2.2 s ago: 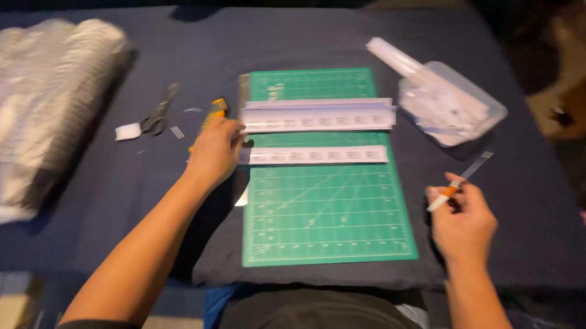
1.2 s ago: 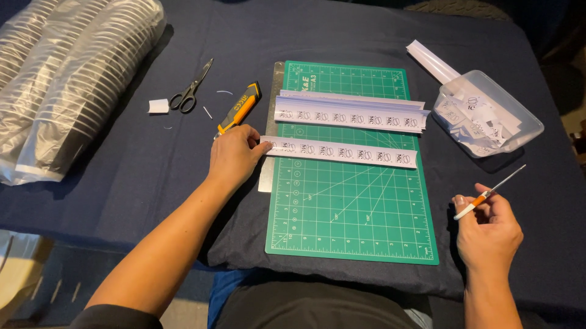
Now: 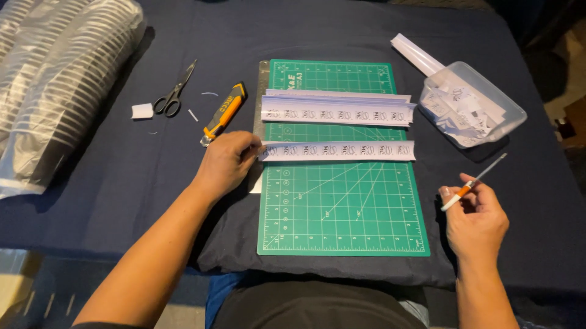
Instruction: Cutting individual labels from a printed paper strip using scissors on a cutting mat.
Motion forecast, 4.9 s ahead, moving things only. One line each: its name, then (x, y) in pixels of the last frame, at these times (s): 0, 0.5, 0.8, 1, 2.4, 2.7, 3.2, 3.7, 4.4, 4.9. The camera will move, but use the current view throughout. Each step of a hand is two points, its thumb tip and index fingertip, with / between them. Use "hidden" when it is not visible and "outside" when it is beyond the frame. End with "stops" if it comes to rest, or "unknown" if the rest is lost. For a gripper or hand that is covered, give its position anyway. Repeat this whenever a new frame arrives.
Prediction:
orange and white scissors: (469, 186) (461, 172) (462, 171) (434, 178) (375, 204) (372, 203) (364, 209) (364, 213) stops
printed label strip: (337, 152) (347, 168) (350, 165) (326, 172) (295, 171) (294, 172) (296, 174) stops
left hand: (260, 148)/(257, 149) (262, 164)/(263, 162) (268, 162)/(270, 152) (312, 163)/(309, 152) (359, 180)/(354, 173) (356, 174)/(355, 176) (353, 172)/(357, 179) (351, 174)/(358, 179) (349, 174)/(356, 182) (348, 175)/(356, 184)
right hand: (446, 189)/(460, 177) (431, 173)/(445, 165) (427, 171)/(446, 163) (402, 178)/(422, 168) (362, 214)/(365, 202) (359, 215)/(361, 200) (351, 222)/(353, 203) (348, 225)/(349, 207) stops

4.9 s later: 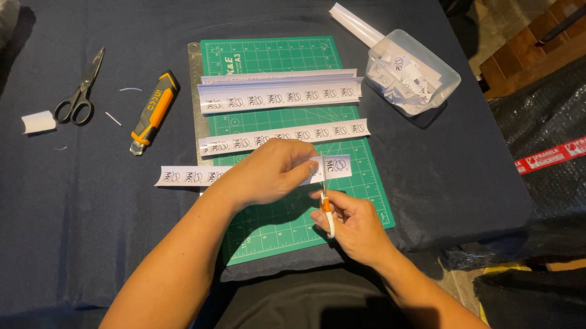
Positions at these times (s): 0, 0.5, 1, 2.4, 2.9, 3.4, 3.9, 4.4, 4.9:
printed label strip: (252, 173) (251, 173) (238, 174) (267, 177) stops
left hand: (307, 164)/(316, 170) (306, 164)/(314, 172) (306, 164)/(312, 176) (319, 169)/(306, 178) (313, 170)/(320, 167) stops

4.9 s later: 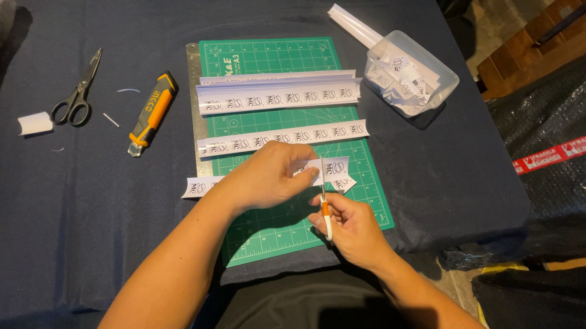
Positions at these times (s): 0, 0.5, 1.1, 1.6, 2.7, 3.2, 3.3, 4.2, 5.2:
orange and white scissors: (324, 202) (325, 202) (370, 163) (333, 211) (327, 203) (327, 202) (327, 202) (369, 170) (331, 210)
printed label strip: (266, 179) (252, 181) (308, 174) (314, 171) (313, 171) (311, 170) (305, 169) (316, 172) (320, 173)
left hand: (311, 170)/(319, 169) (310, 171)/(316, 170) (310, 180)/(311, 173) (317, 171)/(315, 179) (318, 171)/(317, 179) (317, 171)/(317, 178) (318, 171)/(316, 178) (312, 182)/(311, 176) (321, 181)/(321, 182)
right hand: (312, 219)/(312, 203) (312, 218)/(313, 206) (345, 171)/(355, 155) (318, 226)/(314, 210) (313, 219)/(312, 210) (314, 218)/(313, 212) (314, 218)/(313, 210) (348, 180)/(350, 169) (317, 224)/(314, 211)

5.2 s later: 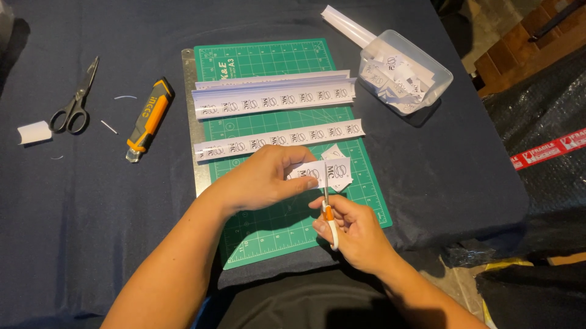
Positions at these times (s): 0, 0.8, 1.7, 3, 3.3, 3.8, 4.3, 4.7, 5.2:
orange and white scissors: (328, 209) (326, 207) (356, 177) (327, 213) (326, 213) (326, 212) (326, 212) (348, 178) (345, 209)
printed label strip: (315, 173) (313, 173) (318, 178) (316, 178) (316, 178) (315, 178) (305, 179) (314, 182) (313, 166)
left hand: (316, 181)/(317, 182) (315, 182)/(318, 180) (318, 194)/(319, 176) (315, 193)/(312, 190) (316, 192)/(312, 189) (315, 193)/(311, 189) (315, 194)/(306, 188) (312, 200)/(316, 179) (310, 182)/(305, 180)
right hand: (314, 224)/(311, 211) (314, 223)/(313, 215) (330, 187)/(341, 169) (314, 229)/(311, 217) (313, 229)/(312, 219) (314, 227)/(313, 221) (314, 227)/(314, 221) (324, 189)/(333, 171) (331, 223)/(327, 209)

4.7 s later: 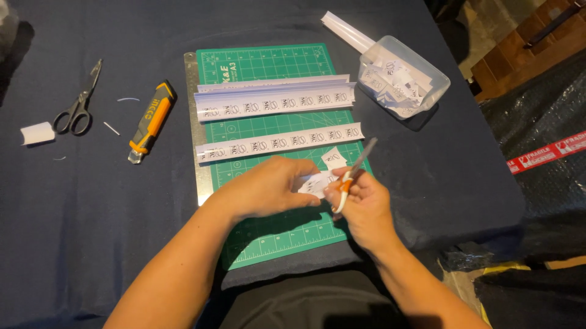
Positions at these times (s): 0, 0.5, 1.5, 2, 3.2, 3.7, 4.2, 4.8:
orange and white scissors: (349, 180) (346, 211) (327, 211) (327, 211) (352, 180) (359, 184) (329, 202) (328, 201)
printed label strip: (315, 184) (314, 168) (318, 178) (318, 178) (316, 185) (319, 162) (324, 169) (324, 170)
left hand: (313, 201)/(318, 181) (312, 183)/(306, 182) (314, 192)/(315, 191) (316, 192)/(310, 191) (311, 200)/(314, 186) (306, 167)/(311, 168) (311, 175)/(318, 176) (310, 175)/(316, 177)
right hand: (325, 191)/(334, 174) (332, 225)/(328, 211) (315, 226)/(313, 217) (315, 225)/(314, 219) (327, 191)/(334, 175) (343, 195)/(337, 183) (315, 215)/(313, 198) (316, 215)/(314, 199)

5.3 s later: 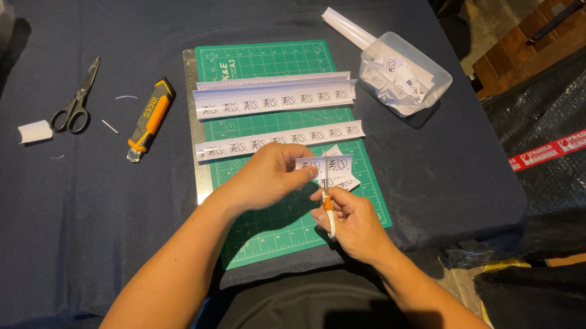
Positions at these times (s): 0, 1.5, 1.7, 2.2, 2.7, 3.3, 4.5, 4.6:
orange and white scissors: (328, 199) (363, 188) (410, 174) (409, 177) (412, 178) (418, 174) (373, 122) (373, 123)
printed label strip: (323, 167) (307, 167) hidden hidden hidden hidden hidden hidden
pile of cut paper labels: (342, 180) (342, 180) (343, 174) (358, 173) hidden hidden hidden hidden
left hand: (310, 172)/(315, 173) (309, 169)/(312, 169) (340, 193)/(329, 159) (333, 175)/(335, 162) (406, 73)/(410, 73) (331, 126)/(308, 116) (309, 146)/(308, 131) (310, 145)/(308, 130)
right hand: (313, 213)/(314, 199) (345, 196)/(345, 189) (394, 176)/(391, 171) (393, 180)/(392, 174) (397, 180)/(392, 175) (404, 177)/(398, 171) (359, 135)/(367, 121) (359, 137)/(366, 121)

